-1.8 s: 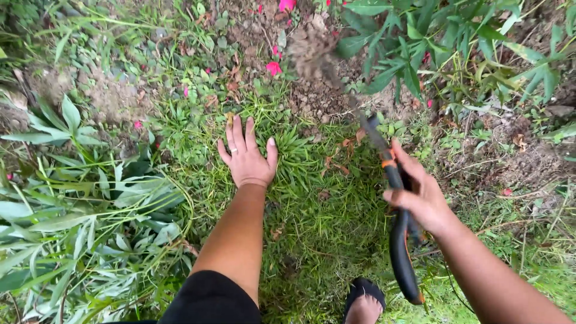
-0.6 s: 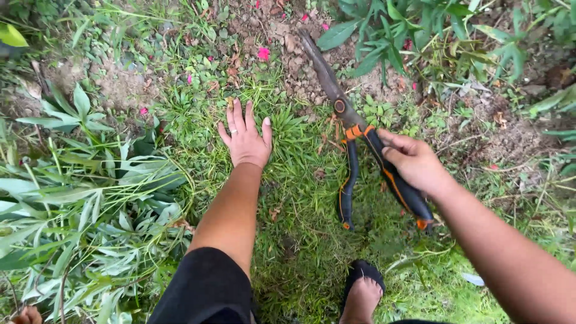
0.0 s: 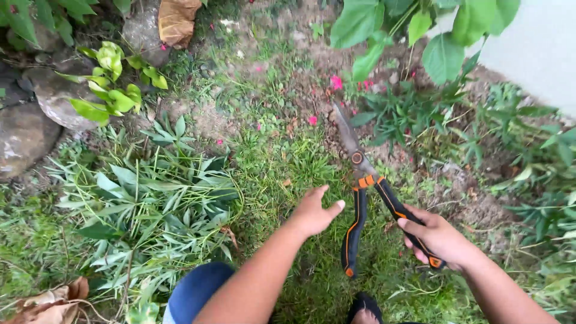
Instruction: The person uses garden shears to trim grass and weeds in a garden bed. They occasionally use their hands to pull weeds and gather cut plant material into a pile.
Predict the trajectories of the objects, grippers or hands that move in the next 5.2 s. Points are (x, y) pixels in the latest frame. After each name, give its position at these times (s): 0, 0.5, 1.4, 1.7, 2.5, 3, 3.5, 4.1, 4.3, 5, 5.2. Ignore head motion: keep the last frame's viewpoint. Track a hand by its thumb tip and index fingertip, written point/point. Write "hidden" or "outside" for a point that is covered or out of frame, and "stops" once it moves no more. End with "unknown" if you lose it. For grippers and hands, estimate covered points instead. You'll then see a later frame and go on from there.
black and orange garden shears: (365, 182) (323, 164) (324, 181) (335, 202) (325, 150) (332, 161) (331, 153) (324, 135) (322, 136) (304, 130) (312, 113)
left hand: (342, 204)/(327, 185) (356, 187)/(357, 199) (350, 206)/(347, 213) (357, 230)/(343, 226) (345, 177)/(349, 187) (348, 187)/(342, 189) (349, 180)/(344, 185) (355, 161)/(353, 170) (353, 163)/(351, 172) (313, 172)/(317, 178) (306, 159)/(313, 159)
right hand: (400, 222)/(397, 205) (368, 158)/(356, 122) (419, 162)/(411, 174) (420, 227)/(413, 230) (430, 127)/(407, 135) (426, 181)/(408, 177) (396, 158)/(378, 158) (340, 123)/(349, 123) (342, 129)/(344, 127) (322, 138)/(328, 159) (366, 98)/(362, 125)

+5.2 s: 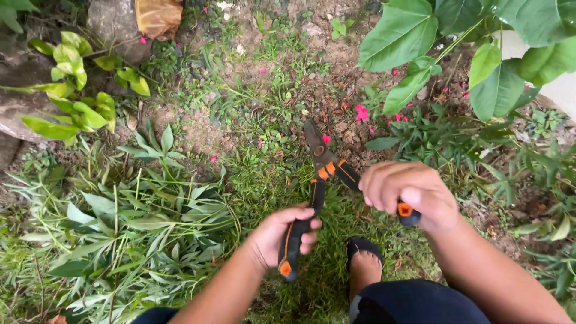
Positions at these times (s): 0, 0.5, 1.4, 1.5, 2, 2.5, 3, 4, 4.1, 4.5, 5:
black and orange garden shears: (327, 171) (356, 131) (340, 142) (354, 137) (365, 137) (338, 151) (331, 144) (311, 136) (310, 140) (330, 132) (327, 113)
left hand: (314, 216)/(321, 211) (346, 165)/(349, 166) (330, 178)/(322, 168) (346, 177)/(340, 170) (363, 177)/(360, 178) (335, 186)/(330, 180) (335, 175)/(324, 171) (312, 171)/(309, 162) (311, 177)/(304, 163) (326, 176)/(316, 157) (276, 134)/(258, 118)
right hand: (409, 198)/(396, 220) (450, 114)/(416, 146) (381, 172)/(369, 175) (406, 172)/(391, 153) (488, 166)/(479, 171) (413, 196)/(391, 184) (396, 185)/(380, 170) (344, 175)/(343, 164) (343, 175)/(342, 162) (363, 178)/(361, 163) (349, 148)/(347, 132)

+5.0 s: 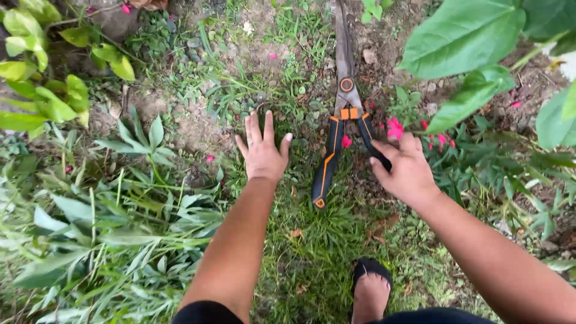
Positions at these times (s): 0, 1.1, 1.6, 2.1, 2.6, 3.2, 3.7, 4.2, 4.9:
handful of small green weeds: hidden (332, 54) (347, 28) (323, 25) (317, 21) (314, 16) (317, 17) (321, 5) (284, 7)
left hand: (288, 136)/(268, 115) (294, 141)/(274, 121) stops
right hand: (373, 160)/(372, 141) (336, 60)/(339, 64) (337, 49)/(340, 54) (313, 32)/(322, 11) (316, 31)/(320, 20) (317, 25)/(324, 29) (313, 25)/(324, 20) (320, 10)/(323, 19) (285, 11)/(292, 15)

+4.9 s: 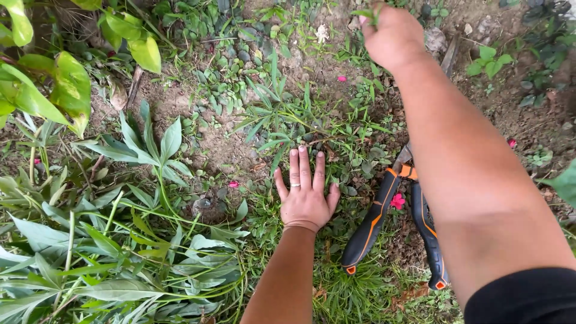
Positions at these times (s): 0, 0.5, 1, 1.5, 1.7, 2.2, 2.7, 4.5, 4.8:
handful of small green weeds: (366, 16) (350, 56) (352, 42) (357, 42) (370, 38) (350, 49) (384, 56) hidden hidden
left hand: (336, 185)/(320, 153) (336, 185)/(319, 153) (336, 184)/(320, 153) (336, 184)/(320, 153) (337, 184)/(320, 152) (336, 183)/(319, 152) (338, 184)/(322, 152) (65, 223)/(92, 211) (259, 203)/(272, 201)
right hand: (367, 23)/(372, 29) (353, 75)/(354, 50) (342, 57)/(368, 47) (358, 64)/(368, 59) (375, 54)/(379, 61) (348, 69)/(362, 57) (372, 67)/(380, 76) (37, 227)/(103, 208) (358, 180)/(369, 164)

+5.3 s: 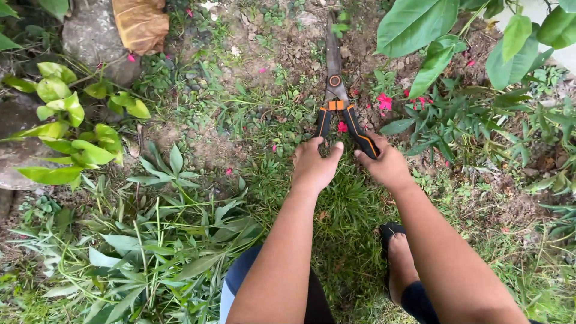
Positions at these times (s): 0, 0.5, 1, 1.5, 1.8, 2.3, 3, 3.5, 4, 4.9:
black and orange garden shears: (336, 105) (362, 121) (352, 124) (317, 133) (362, 136) (361, 131) (387, 106) (342, 139) (363, 123) (323, 131)
left hand: (340, 143)/(322, 140) (362, 169)/(358, 178) (354, 163)/(355, 172) (316, 168)/(311, 174) (365, 180)/(364, 187) (363, 164)/(364, 171) (387, 166)/(392, 165) (349, 175)/(355, 182) (362, 175)/(368, 183) (327, 169)/(328, 173)
right hand: (356, 155)/(368, 138) (414, 149)/(416, 140) (409, 137)/(406, 135) (359, 171)/(359, 170) (433, 156)/(433, 150) (421, 147)/(417, 148) (472, 127)/(468, 121) (408, 144)/(405, 146) (445, 148)/(441, 140) (379, 162)/(381, 153)

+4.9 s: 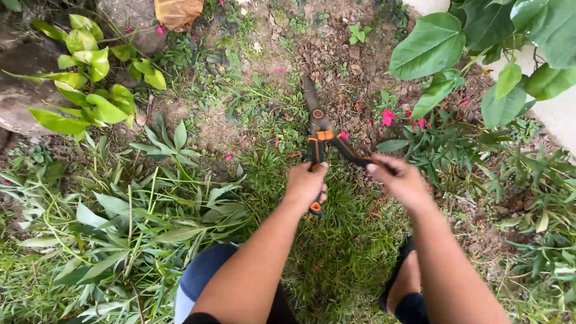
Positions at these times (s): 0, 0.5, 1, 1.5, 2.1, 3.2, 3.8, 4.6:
black and orange garden shears: (325, 135) (344, 125) (311, 131) (367, 131) (348, 130) (379, 149) (343, 147) (368, 144)
left hand: (325, 168)/(324, 173) (350, 162)/(352, 171) (313, 168)/(313, 169) (375, 170)/(380, 182) (351, 166)/(353, 165) (382, 190)/(386, 204) (342, 180)/(343, 189) (366, 177)/(369, 184)
right hand: (374, 169)/(377, 162) (390, 124)/(390, 117) (359, 160)/(358, 153) (421, 123)/(425, 123) (406, 144)/(404, 142) (456, 171)/(455, 165) (391, 177)/(390, 176) (424, 169)/(419, 170)

